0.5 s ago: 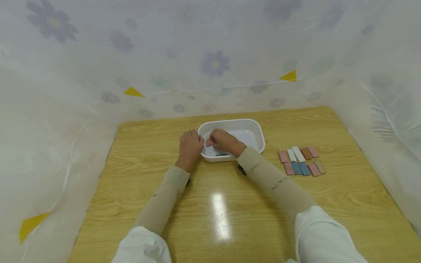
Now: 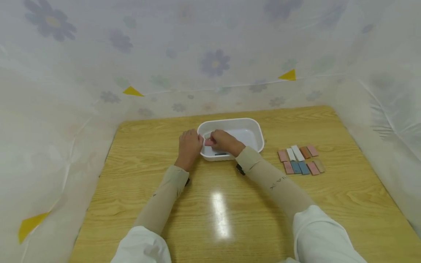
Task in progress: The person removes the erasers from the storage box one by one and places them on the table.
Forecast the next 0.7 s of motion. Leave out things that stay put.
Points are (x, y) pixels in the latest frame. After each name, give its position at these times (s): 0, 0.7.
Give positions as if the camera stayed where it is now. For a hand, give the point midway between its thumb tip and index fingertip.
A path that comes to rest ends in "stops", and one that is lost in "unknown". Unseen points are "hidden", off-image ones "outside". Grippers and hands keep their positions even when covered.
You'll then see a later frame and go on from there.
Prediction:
pink eraser: (209, 143) (219, 129)
right hand: (215, 144) (222, 131)

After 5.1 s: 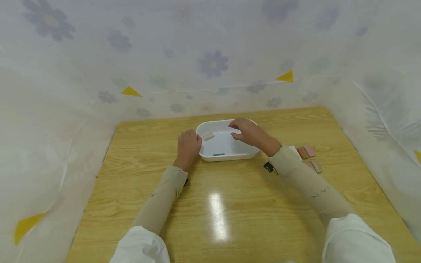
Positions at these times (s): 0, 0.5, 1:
right hand: (232, 132) (218, 134) (213, 134)

